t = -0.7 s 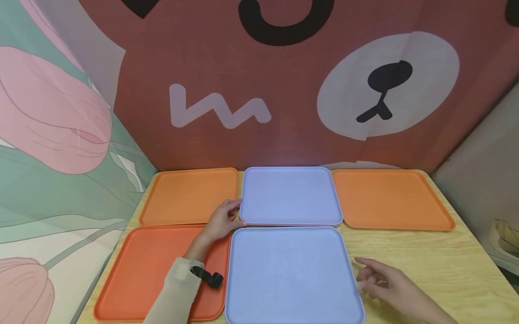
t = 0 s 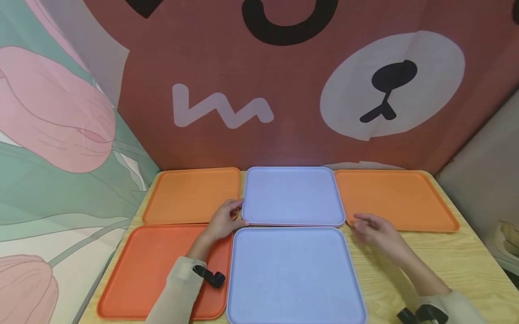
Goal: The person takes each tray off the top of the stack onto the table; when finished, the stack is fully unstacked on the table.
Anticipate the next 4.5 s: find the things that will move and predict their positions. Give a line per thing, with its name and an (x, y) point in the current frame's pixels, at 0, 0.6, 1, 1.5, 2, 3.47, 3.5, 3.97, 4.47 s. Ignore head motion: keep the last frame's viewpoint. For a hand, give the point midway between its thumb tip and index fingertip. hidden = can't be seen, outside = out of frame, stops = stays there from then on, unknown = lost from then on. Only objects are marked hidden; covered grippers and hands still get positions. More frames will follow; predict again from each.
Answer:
light blue plastic tray: (293, 195) (293, 195) (293, 195) (293, 195) (293, 196) (302, 188) (302, 188) (313, 189) (336, 200)
right hand: (358, 220) (349, 212) (346, 213) (346, 213) (347, 211) (354, 197) (355, 198) (371, 204) (403, 218)

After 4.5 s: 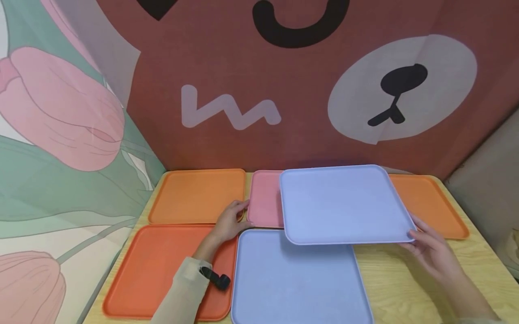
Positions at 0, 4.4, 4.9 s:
light blue plastic tray: (343, 203) (439, 283) (439, 283)

